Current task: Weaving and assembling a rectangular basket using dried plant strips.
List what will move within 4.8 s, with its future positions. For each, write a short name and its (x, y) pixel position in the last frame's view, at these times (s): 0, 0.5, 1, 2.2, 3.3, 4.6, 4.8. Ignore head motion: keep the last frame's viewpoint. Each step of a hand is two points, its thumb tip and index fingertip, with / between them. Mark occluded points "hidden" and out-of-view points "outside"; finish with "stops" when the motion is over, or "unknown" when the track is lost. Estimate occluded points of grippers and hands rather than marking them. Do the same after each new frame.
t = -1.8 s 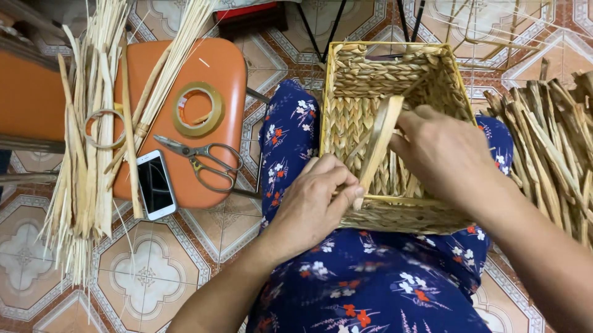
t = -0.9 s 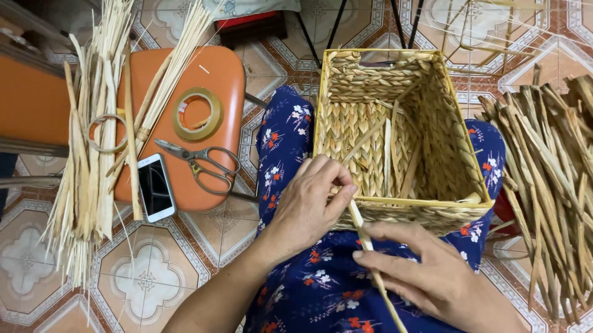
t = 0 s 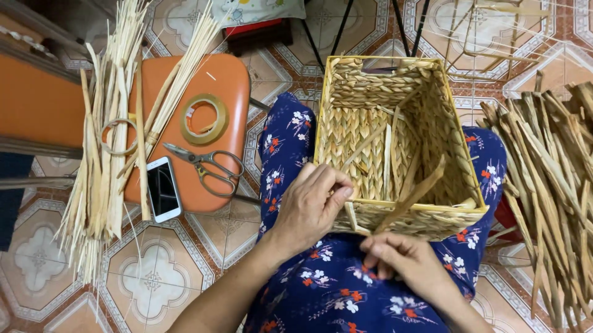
rectangular woven basket: (396, 145) (391, 139) (393, 141) (391, 137) (402, 119) stops
flat dried plant strip: (394, 215) (422, 264) (490, 236) (403, 126) (393, 205) (389, 157) (385, 199)
left hand: (350, 190)/(344, 188) (343, 201)/(346, 187) (336, 192)/(355, 184) (356, 197)/(362, 190) (366, 182)/(368, 174) (384, 186)/(376, 188) (370, 170)/(371, 175)
right hand: (375, 248)/(366, 243) (468, 309)/(459, 297) (587, 188)/(577, 189) (391, 218)/(388, 188) (391, 217)/(391, 210) (388, 217)/(387, 193) (394, 215)/(387, 214)

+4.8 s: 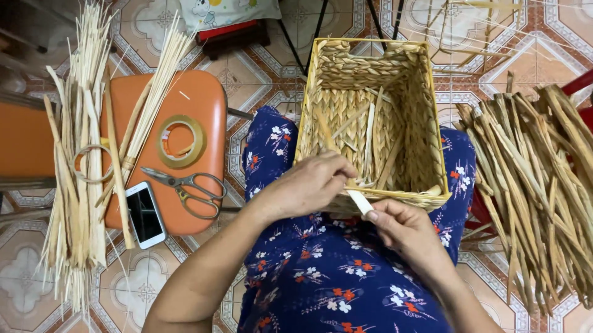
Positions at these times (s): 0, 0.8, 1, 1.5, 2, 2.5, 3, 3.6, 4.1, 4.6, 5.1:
flat dried plant strip: (361, 203) (466, 194) (438, 133) (373, 160) (378, 217) (464, 191) (389, 112) (378, 207) (390, 237) (429, 156) (368, 157)
left hand: (343, 178)/(345, 182) (332, 200)/(340, 189) (350, 205)/(360, 184) (363, 197)/(358, 195) (340, 198)/(337, 188) (344, 201)/(344, 185) (367, 199)/(364, 193) (368, 184)/(361, 192) (328, 156)/(336, 154) (373, 208)/(389, 189) (378, 201)/(369, 201)
right hand: (372, 217)/(366, 216) (525, 219)/(476, 213) (507, 148)/(453, 134) (376, 224)/(377, 197) (388, 238)/(382, 228) (496, 234)/(459, 219) (494, 185)/(441, 172) (378, 224)/(378, 216) (401, 232)/(397, 226) (476, 182)/(429, 162) (418, 226)/(407, 213)

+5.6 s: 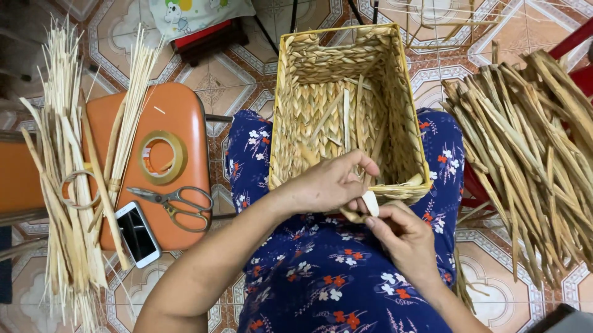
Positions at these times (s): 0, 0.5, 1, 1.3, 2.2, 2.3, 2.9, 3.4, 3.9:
flat dried plant strip: (369, 205) (438, 200) (412, 112) (416, 116) (387, 136) (387, 136) (381, 151) (374, 209) (403, 215)
left hand: (363, 187)/(370, 175) (317, 181)/(324, 168) (380, 177)/(371, 179) (377, 190)/(375, 180) (372, 200)/(360, 175) (372, 200)/(360, 176) (372, 188)/(369, 187) (369, 183)/(361, 178) (363, 198)/(370, 188)
right hand: (371, 221)/(371, 213) (453, 204)/(435, 189) (434, 129)/(438, 87) (422, 108)/(417, 98) (380, 132)/(380, 142) (381, 133)/(383, 143) (391, 151)/(390, 129) (386, 270)/(395, 268) (394, 219)/(385, 209)

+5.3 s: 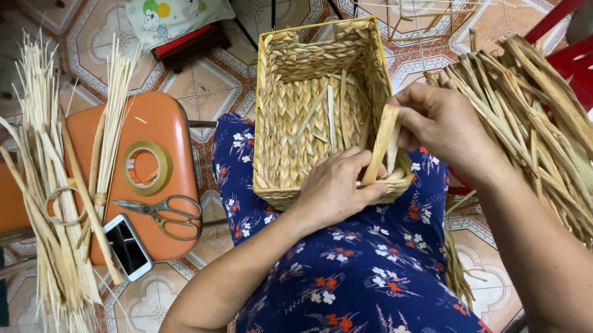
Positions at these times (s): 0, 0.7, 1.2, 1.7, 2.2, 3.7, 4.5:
flat dried plant strip: (388, 120) (383, 129) (382, 130) (381, 151) (380, 166) (422, 123) (394, 149)
left hand: (386, 189)/(376, 178) (385, 191)/(375, 182) (379, 195)/(369, 173) (373, 197)/(365, 177) (373, 178)/(360, 184) (384, 189)/(374, 186) (385, 197)/(373, 183)
right hand: (395, 111)/(390, 114) (391, 120)/(383, 120) (390, 123)/(387, 115) (389, 146)/(384, 142) (395, 206)/(394, 195) (413, 126)/(424, 87) (395, 140)/(388, 137)

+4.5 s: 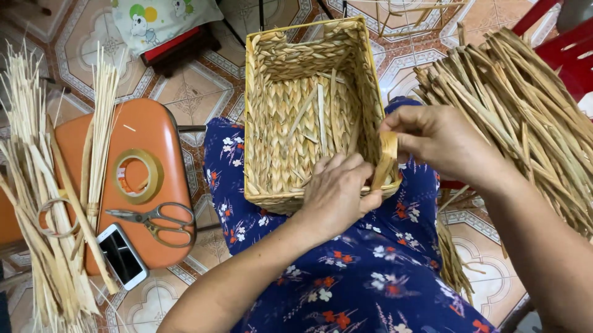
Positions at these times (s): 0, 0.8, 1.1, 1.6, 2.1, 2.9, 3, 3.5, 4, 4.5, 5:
flat dried plant strip: (388, 146) (385, 158) (392, 158) (433, 222) (422, 167) (405, 143) (409, 147) (398, 162) (388, 152) (384, 168) (390, 170)
left hand: (381, 194)/(369, 180) (378, 181)/(367, 180) (380, 181)/(367, 181) (381, 185)/(373, 179) (374, 194)/(375, 187) (381, 194)/(373, 183) (382, 192)/(373, 181) (382, 193)/(372, 179) (382, 191)/(372, 175) (387, 191)/(374, 177) (389, 196)/(376, 186)
right hand: (389, 137)/(382, 134) (393, 176)/(385, 152) (386, 206)/(384, 192) (487, 249)/(483, 245) (422, 172)/(413, 168) (408, 147)/(392, 132) (409, 150)/(396, 136) (405, 152)/(395, 145) (391, 145)/(381, 142) (379, 163)/(373, 163) (386, 169)/(379, 168)

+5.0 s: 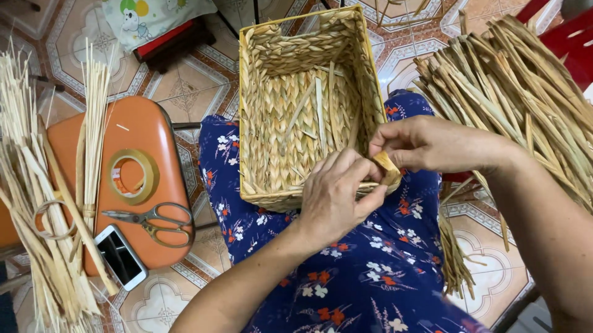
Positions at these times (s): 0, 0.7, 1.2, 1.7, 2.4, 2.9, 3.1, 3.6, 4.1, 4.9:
rectangular woven basket: (311, 107) (312, 109) (319, 109) (312, 108) (313, 114) (314, 111) (307, 109) (288, 134) (310, 124) (323, 147)
flat dried plant strip: (385, 163) (384, 171) (389, 176) (410, 200) (427, 184) (400, 139) (381, 135) (340, 120) (344, 119) (312, 171)
left hand: (385, 190)/(372, 179) (384, 187)/(372, 178) (385, 176)/(368, 186) (384, 175)/(367, 170) (378, 194)/(379, 185) (367, 188)/(359, 173) (358, 177)/(346, 177) (276, 150)/(271, 175) (248, 99)/(249, 116) (254, 183)/(247, 164)
right hand: (382, 162)/(375, 161) (381, 174)/(380, 168) (400, 197)/(401, 187) (433, 210)/(437, 211) (430, 185)/(421, 184) (399, 137)/(398, 133) (376, 131)/(373, 126) (356, 111)/(339, 98) (365, 139)/(389, 121) (338, 186)/(362, 180)

